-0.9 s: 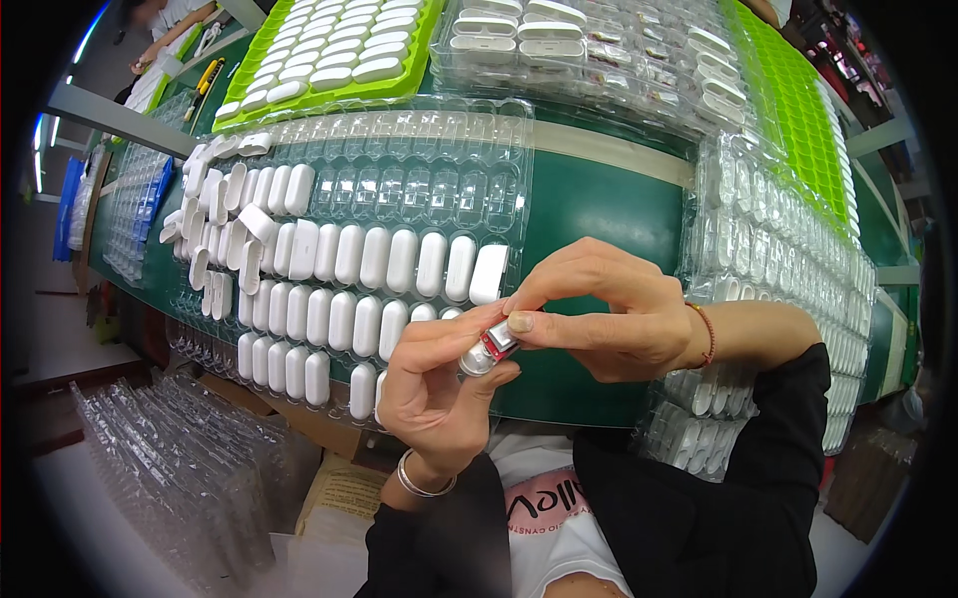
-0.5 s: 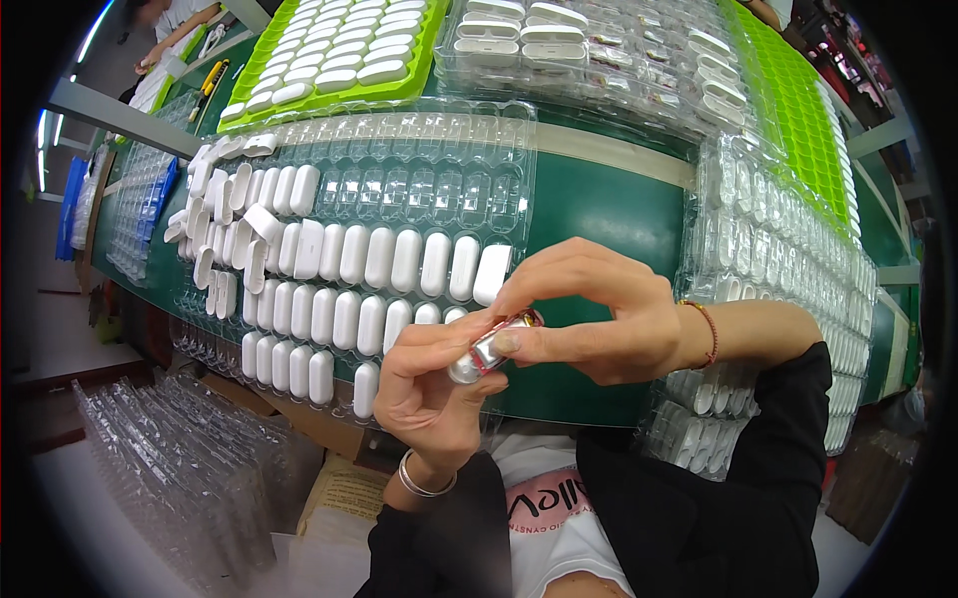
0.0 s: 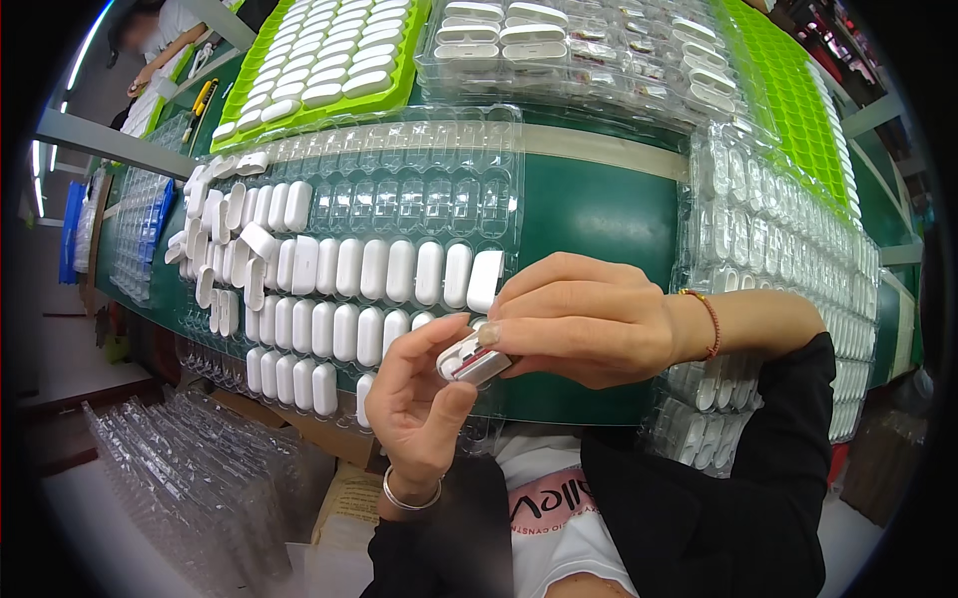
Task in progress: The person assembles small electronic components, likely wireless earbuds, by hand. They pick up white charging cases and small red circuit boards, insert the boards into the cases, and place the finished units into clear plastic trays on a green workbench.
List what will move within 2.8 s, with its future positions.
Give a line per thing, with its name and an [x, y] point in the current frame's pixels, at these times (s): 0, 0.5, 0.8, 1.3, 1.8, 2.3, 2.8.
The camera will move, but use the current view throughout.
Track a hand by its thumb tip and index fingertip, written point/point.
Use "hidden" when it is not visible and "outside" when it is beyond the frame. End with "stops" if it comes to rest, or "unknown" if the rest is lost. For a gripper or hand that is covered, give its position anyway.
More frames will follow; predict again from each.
white earbud case insert with red circuit board: [473, 357] [473, 349] [474, 285] outside outside outside hidden
white earbud case insert with red circuit board: hidden hidden hidden hidden outside outside [455, 319]
left hand: [462, 394]/[437, 316] [483, 369]/[450, 322] [493, 381]/[456, 316] [509, 367]/[521, 350] [457, 329]/[463, 316] [439, 316]/[452, 305] [437, 326]/[446, 274]
right hand: [514, 365]/[496, 331] [533, 356]/[501, 338] [541, 260]/[526, 238] outside outside outside [494, 330]/[460, 307]

